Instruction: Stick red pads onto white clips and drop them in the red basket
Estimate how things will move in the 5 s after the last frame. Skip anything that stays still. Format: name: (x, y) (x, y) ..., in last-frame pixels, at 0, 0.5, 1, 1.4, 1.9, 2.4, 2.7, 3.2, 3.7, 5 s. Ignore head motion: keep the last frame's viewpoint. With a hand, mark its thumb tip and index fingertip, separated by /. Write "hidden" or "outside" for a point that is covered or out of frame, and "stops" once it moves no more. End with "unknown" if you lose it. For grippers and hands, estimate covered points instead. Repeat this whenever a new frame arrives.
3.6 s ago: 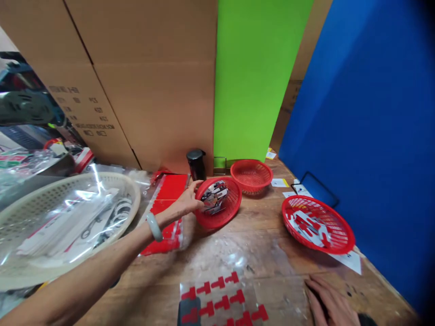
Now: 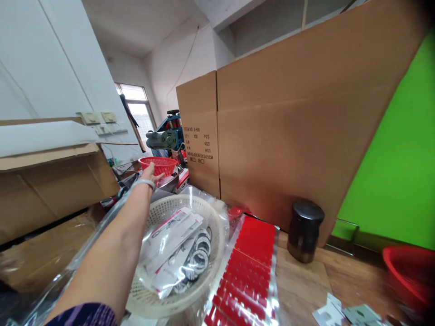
pile of white clips: (350, 315) (350, 315) (350, 315) outside outside outside stops

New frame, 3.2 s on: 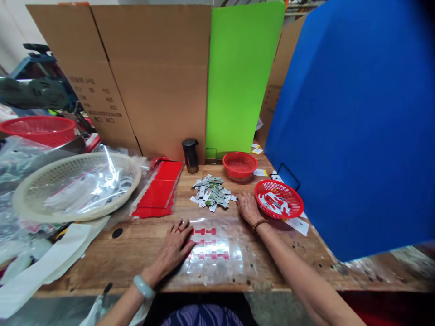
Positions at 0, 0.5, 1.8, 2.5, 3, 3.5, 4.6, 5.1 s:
clear sheet of red pads: (211, 248) (195, 244) (195, 244) (197, 241) (197, 243) (197, 242) (198, 238) (198, 238)
white clip: (234, 198) (218, 231) (194, 246) (208, 240) (208, 240) (208, 239) (201, 253) (203, 255)
red T-shaped pad: hidden hidden (210, 252) (221, 252) (221, 252) (219, 251) (211, 251) (208, 255)
left hand: (193, 242)/(194, 228) (199, 236)/(199, 228) (199, 248)/(196, 248) (211, 242)/(209, 238) (212, 241)/(209, 238) (212, 241)/(209, 238) (205, 261)/(205, 249) (206, 263)/(207, 252)
right hand: (239, 201)/(236, 201) (222, 224)/(222, 231) (220, 248)/(220, 238) (231, 252)/(226, 252) (230, 254)/(226, 249) (229, 254)/(225, 256) (219, 251)/(220, 255) (216, 254)/(216, 258)

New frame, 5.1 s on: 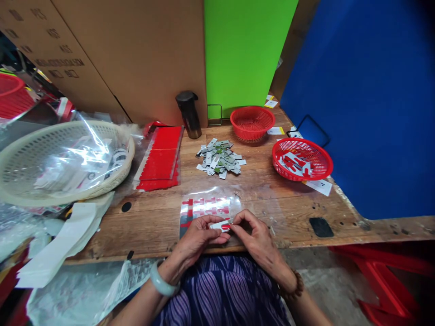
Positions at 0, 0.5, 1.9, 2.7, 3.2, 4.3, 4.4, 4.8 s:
left hand: (224, 233)/(223, 221) (228, 232)/(224, 221) (228, 224)/(220, 217) (227, 227)/(220, 219) (227, 226)/(220, 219) (225, 226)/(218, 219) stops
right hand: (234, 224)/(235, 228) (235, 224)/(235, 228) (233, 226)/(232, 230) (234, 222)/(232, 223) (234, 221)/(231, 221) (228, 214)/(225, 222) (227, 215)/(223, 221) (223, 218)/(223, 221)

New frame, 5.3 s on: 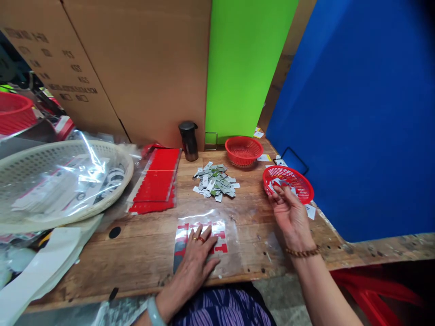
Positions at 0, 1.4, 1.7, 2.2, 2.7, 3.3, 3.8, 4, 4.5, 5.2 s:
white clip: hidden (221, 237) (215, 241) (215, 242) (210, 230) (216, 233) (216, 233) (217, 233) (216, 235) (217, 249)
left hand: (214, 256)/(218, 238) (219, 235)/(221, 234) (221, 239)/(218, 242) (221, 242)/(219, 243) (211, 232)/(209, 233) (220, 234)/(216, 232) (220, 235)/(217, 232) (219, 234)/(217, 232) (218, 240)/(217, 232) (222, 258)/(222, 242)
right hand: (282, 188)/(282, 188) (227, 231)/(226, 244) (227, 236)/(221, 232) (223, 248)/(220, 239) (240, 229)/(237, 228) (237, 243)/(234, 248) (237, 245)/(234, 248) (237, 247)/(236, 253) (243, 249)/(244, 251) (232, 248)/(231, 252)

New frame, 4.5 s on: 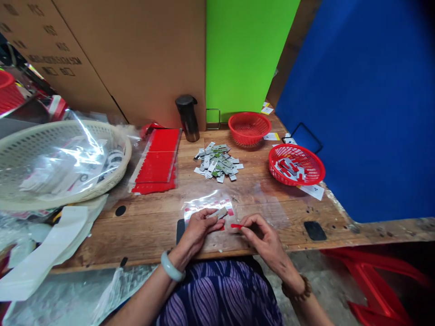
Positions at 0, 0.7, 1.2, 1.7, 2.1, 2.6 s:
white clip: (217, 215) (217, 227) (220, 227) (219, 227) stops
red T-shaped pad: (237, 226) (225, 228) stops
left hand: (219, 219)/(218, 212) (222, 236)/(223, 221) (225, 235)/(224, 221) (229, 233)/(225, 222) (227, 228)/(223, 221) (224, 228)/(221, 220)
right hand: (244, 228)/(245, 230) (232, 227)/(232, 231) stops

